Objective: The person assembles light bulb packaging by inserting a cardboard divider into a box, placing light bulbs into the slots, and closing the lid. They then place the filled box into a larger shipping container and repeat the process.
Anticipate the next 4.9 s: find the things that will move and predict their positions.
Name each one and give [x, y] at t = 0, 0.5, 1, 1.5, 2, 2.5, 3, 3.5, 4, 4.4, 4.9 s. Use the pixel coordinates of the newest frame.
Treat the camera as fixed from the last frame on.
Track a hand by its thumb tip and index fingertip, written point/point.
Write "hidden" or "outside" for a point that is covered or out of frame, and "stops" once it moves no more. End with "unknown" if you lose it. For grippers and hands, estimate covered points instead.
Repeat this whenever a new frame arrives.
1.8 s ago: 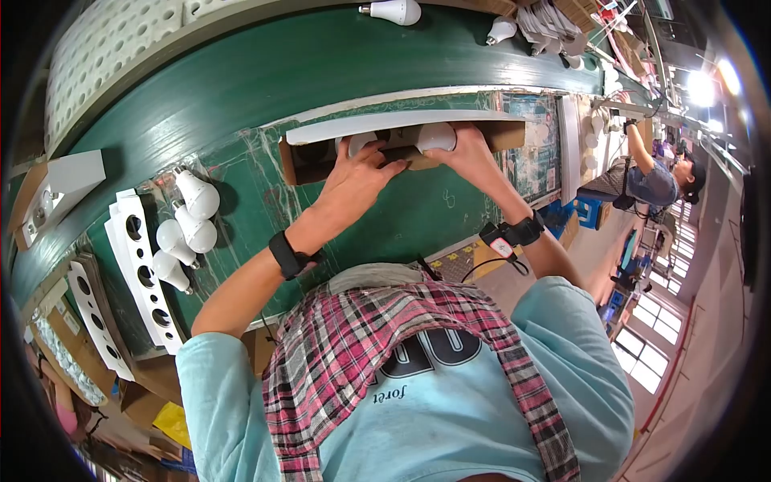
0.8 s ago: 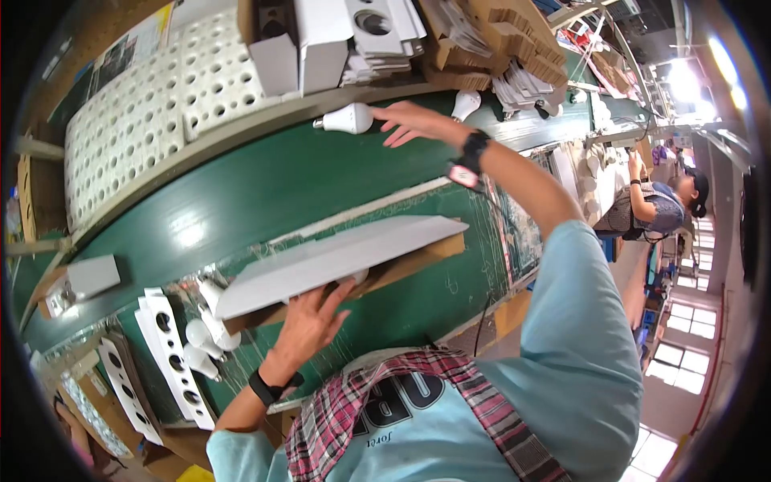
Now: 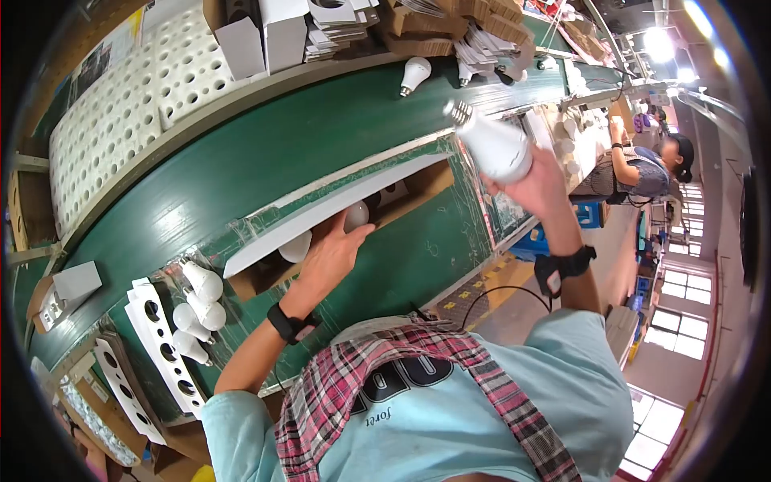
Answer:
white light bulb: [494, 145] [429, 192] [414, 185] stops
white light bulb: [414, 75] [414, 75] [414, 75] [414, 75] [392, 96] [442, 223] [331, 288] [326, 249] [312, 234] [321, 231] [328, 227]
white light bulb: [466, 70] [466, 70] [466, 70] [466, 70] [466, 70] [466, 70] [466, 70] [466, 70] [466, 70] [466, 70] [370, 87]
left hand: [360, 244]/[368, 230] [363, 241]/[373, 229] [365, 239]/[374, 227] [358, 248]/[369, 232] [350, 266]/[355, 227] [285, 279]/[302, 254] [343, 303]/[313, 250] [306, 276]/[298, 241] [290, 273]/[289, 246] [294, 271]/[291, 245] [152, 345]/[145, 334]
right hand: [527, 143]/[489, 128] [434, 203]/[442, 179] [390, 190]/[395, 174] [445, 89]/[440, 77] [387, 99]/[379, 86] [472, 211]/[466, 183] [360, 263]/[359, 247] [362, 244]/[360, 226] [324, 239]/[328, 220] [331, 239]/[331, 220] [410, 87]/[378, 68]

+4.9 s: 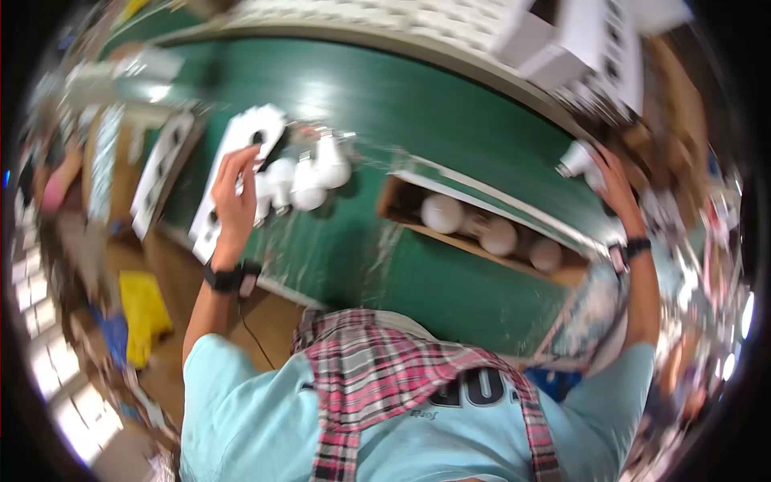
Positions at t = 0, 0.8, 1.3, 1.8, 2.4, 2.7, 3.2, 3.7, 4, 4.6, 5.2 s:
white cardboard divider with holes: [235, 175] [233, 174] [363, 142] [516, 167] [480, 92] [537, 145] [559, 273] [501, 303] stops
white light bulb: [577, 159] [628, 170] [455, 314] [471, 343] [473, 305] [477, 299] [495, 362] [465, 339] [471, 317] [474, 303] [478, 299]
white light bulb: [595, 178] [595, 178] [595, 178] [595, 178] [595, 178] [563, 175] [612, 315] [530, 327] [527, 321] [531, 331] [527, 324]
left hand: [249, 163]/[255, 149] [208, 243]/[188, 219] [316, 237]/[341, 211] [439, 327]/[443, 283] [407, 259]/[403, 246] [432, 276]/[411, 253] [468, 340]/[476, 332] [461, 333]/[468, 326] [461, 326]/[469, 320] [459, 319]/[465, 312] [465, 315]/[472, 304]
right hand: [600, 186]/[593, 152] [621, 191]/[637, 160] [441, 328]/[472, 283] [448, 340]/[486, 314] [605, 184]/[593, 192] [560, 156]/[555, 165] [602, 314]/[632, 283] [540, 331]/[542, 319] [527, 317]/[537, 315] [536, 336]/[541, 325] [533, 330]/[542, 328]

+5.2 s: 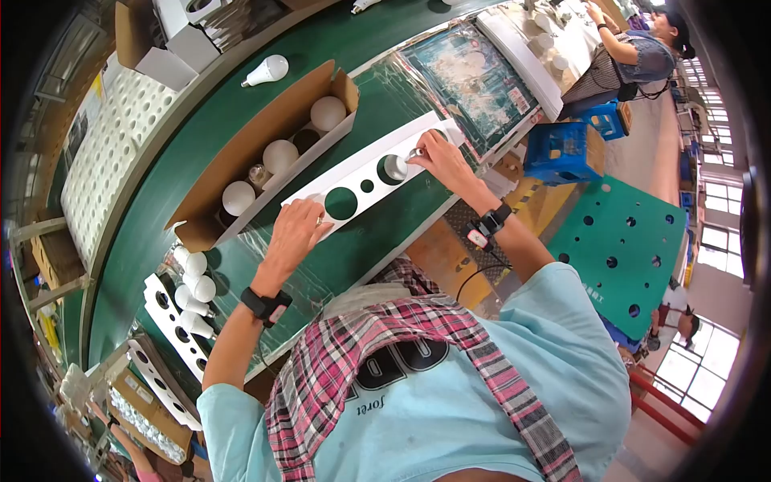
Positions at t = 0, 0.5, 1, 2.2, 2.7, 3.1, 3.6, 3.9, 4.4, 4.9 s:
long cardboard box: [265, 157] [265, 157] [265, 157] [265, 157] [265, 157] [265, 157] [265, 157] [265, 157] [265, 157] [262, 123]
white cardboard divider with holes: [371, 182] [376, 185] [397, 175] [274, 157] [284, 157] [284, 159] [282, 162] [285, 163] [282, 162] [278, 130]
white light bulb: [239, 198] [239, 198] [239, 198] [239, 198] [239, 198] [239, 198] [239, 198] [239, 198] [235, 177] [233, 159]
white light bulb: [281, 157] [281, 157] [281, 157] [281, 157] [281, 157] [281, 157] [281, 157] [281, 157] [281, 157] [281, 121]
white light bulb: [328, 113] [328, 113] [328, 113] hidden hidden hidden hidden hidden hidden [338, 87]
white light bulb: [259, 175] [259, 175] [259, 175] [259, 175] [259, 175] [259, 175] [259, 175] [259, 175] [259, 175] [257, 138]
white light bulb: [313, 210] [318, 217] hidden [221, 211] [188, 209] [164, 208] stops
white light bulb: [400, 165] [400, 171] [423, 166] [292, 133] [306, 131] [308, 132] [309, 133] [310, 133] [308, 130] [308, 100]
left hand: [330, 228]/[319, 217] [325, 228]/[315, 219] [350, 212]/[341, 200] [212, 220]/[209, 213] [222, 215]/[222, 209] [246, 169]/[238, 146] [254, 154]/[249, 147] [254, 156]/[249, 146] [258, 187]/[246, 171] [225, 194]/[229, 181]
right hand: [415, 160]/[419, 149] [420, 170]/[419, 160] [442, 168]/[441, 156] [301, 131]/[294, 124] [318, 132]/[308, 124] [316, 132]/[306, 128] [316, 135]/[305, 128] [317, 137]/[304, 129] [323, 130]/[310, 117] [358, 92]/[353, 92]

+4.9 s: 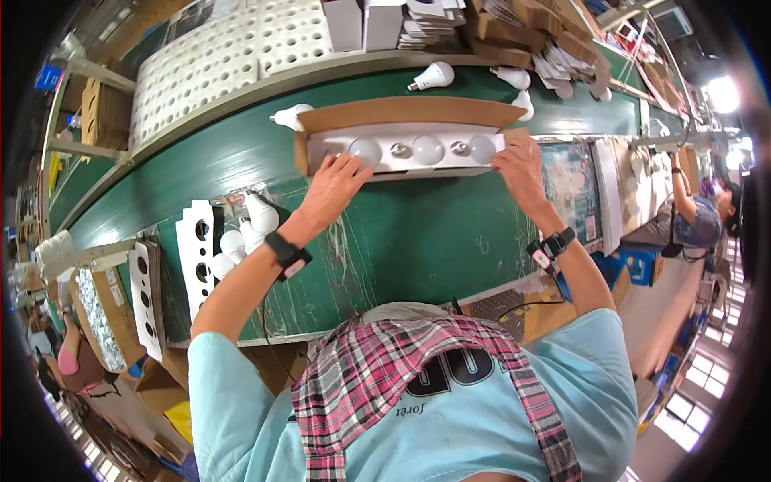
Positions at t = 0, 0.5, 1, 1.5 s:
long cardboard box: [410, 141] [337, 128] stops
white cardboard divider with holes: [410, 151] [336, 137] stops
white light bulb: [364, 153] [289, 145] stops
white light bulb: [426, 149] [348, 134] stops
white light bulb: [481, 149] [411, 127] stops
white light bulb: [399, 151] [320, 138] stops
white light bulb: [459, 148] [384, 129] stops
white light bulb: [293, 117] [272, 114] [256, 112] [245, 226]
white light bulb: [434, 76] [434, 76] [411, 81] [415, 198]
left hand: [352, 183]/[363, 175] [261, 150]/[272, 132] [256, 129]/[252, 104] [268, 240]/[242, 223]
right hand: [501, 168]/[498, 166] [477, 94]/[471, 87] [424, 98]/[414, 68] [418, 215]/[427, 193]

